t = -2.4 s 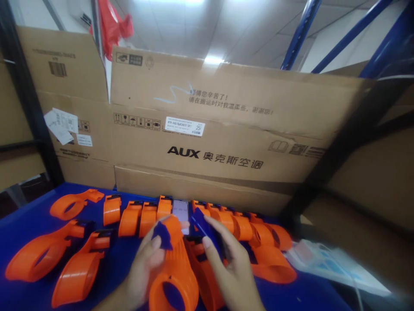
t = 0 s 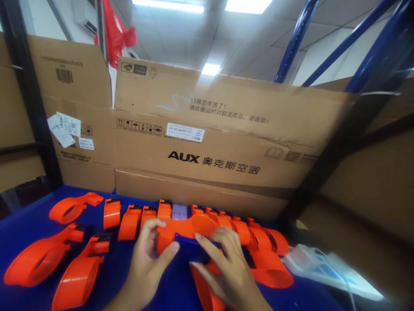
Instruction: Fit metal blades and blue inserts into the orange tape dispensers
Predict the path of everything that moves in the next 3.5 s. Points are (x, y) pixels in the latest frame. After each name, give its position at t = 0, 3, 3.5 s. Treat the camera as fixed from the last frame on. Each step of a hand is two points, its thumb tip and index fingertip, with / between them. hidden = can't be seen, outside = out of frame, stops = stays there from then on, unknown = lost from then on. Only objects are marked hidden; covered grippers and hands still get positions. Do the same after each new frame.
orange tape dispenser: (186, 230) hidden outside
orange tape dispenser: (72, 207) (96, 180) (185, 233)
left hand: (175, 239)/(166, 224) (100, 186)/(94, 172) (175, 232)/(173, 207)

